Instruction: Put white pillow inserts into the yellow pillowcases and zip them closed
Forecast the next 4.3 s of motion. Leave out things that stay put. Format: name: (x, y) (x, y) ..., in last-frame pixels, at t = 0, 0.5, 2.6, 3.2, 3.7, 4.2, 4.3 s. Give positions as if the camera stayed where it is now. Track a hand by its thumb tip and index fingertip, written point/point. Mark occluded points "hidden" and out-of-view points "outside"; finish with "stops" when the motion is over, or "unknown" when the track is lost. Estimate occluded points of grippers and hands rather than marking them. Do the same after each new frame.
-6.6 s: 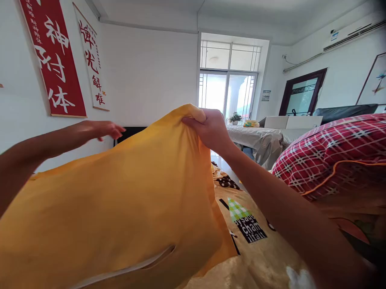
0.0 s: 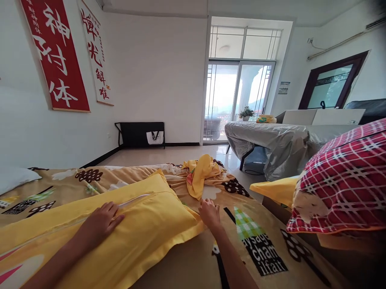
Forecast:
yellow pillowcase: (115, 233) (93, 241) (96, 223) (101, 216) (85, 219) (77, 222) (72, 224)
white pillow insert: hidden hidden outside outside (67, 288) (74, 282) (69, 283)
left hand: (123, 214)/(118, 218) (106, 215)/(98, 225) (214, 271)/(209, 256) (206, 250)/(209, 242) unknown
right hand: (198, 209)/(196, 207) (167, 231)/(165, 210) (192, 279)/(194, 282) (191, 264)/(193, 269) (165, 244)/(178, 245) (168, 232)/(168, 236) (165, 237)/(165, 241)

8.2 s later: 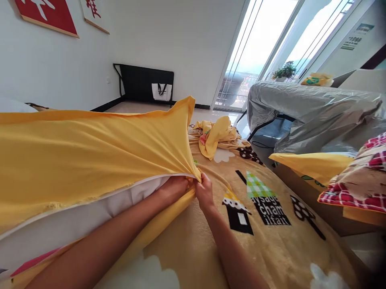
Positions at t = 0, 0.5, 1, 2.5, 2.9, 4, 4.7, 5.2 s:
yellow pillowcase: (96, 169) (95, 167) (95, 166) (94, 164) (96, 166) (93, 167) (112, 160) (107, 162)
white pillow insert: hidden (83, 217) (83, 214) (82, 214) (82, 217) (82, 209) (94, 203) (87, 205)
right hand: (194, 179)/(193, 176) (192, 184)/(191, 179) (194, 180)/(191, 179) (197, 180)/(194, 177) (199, 190)/(194, 186) (194, 183)/(191, 179) (200, 184)/(197, 178) (200, 186)/(196, 180)

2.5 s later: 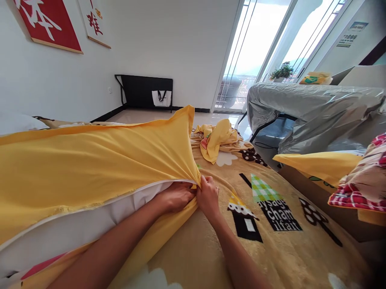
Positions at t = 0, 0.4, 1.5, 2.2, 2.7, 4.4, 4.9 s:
yellow pillowcase: (96, 173) (99, 175) (96, 176) (115, 169) (109, 171) (104, 175) (94, 179)
white pillow insert: (84, 225) (85, 228) (85, 219) (97, 213) (89, 216) (93, 216) hidden
left hand: (190, 198)/(196, 200) (196, 201)/(197, 204) (192, 192)/(198, 189) (202, 191)/(207, 193) (202, 196)/(208, 196) (199, 183)/(202, 180) unknown
right hand: (200, 186)/(197, 182) (203, 196)/(198, 192) (197, 189)/(194, 185) (203, 190)/(200, 184) (204, 192)/(199, 185) (203, 192)/(202, 193) (202, 193)/(201, 193)

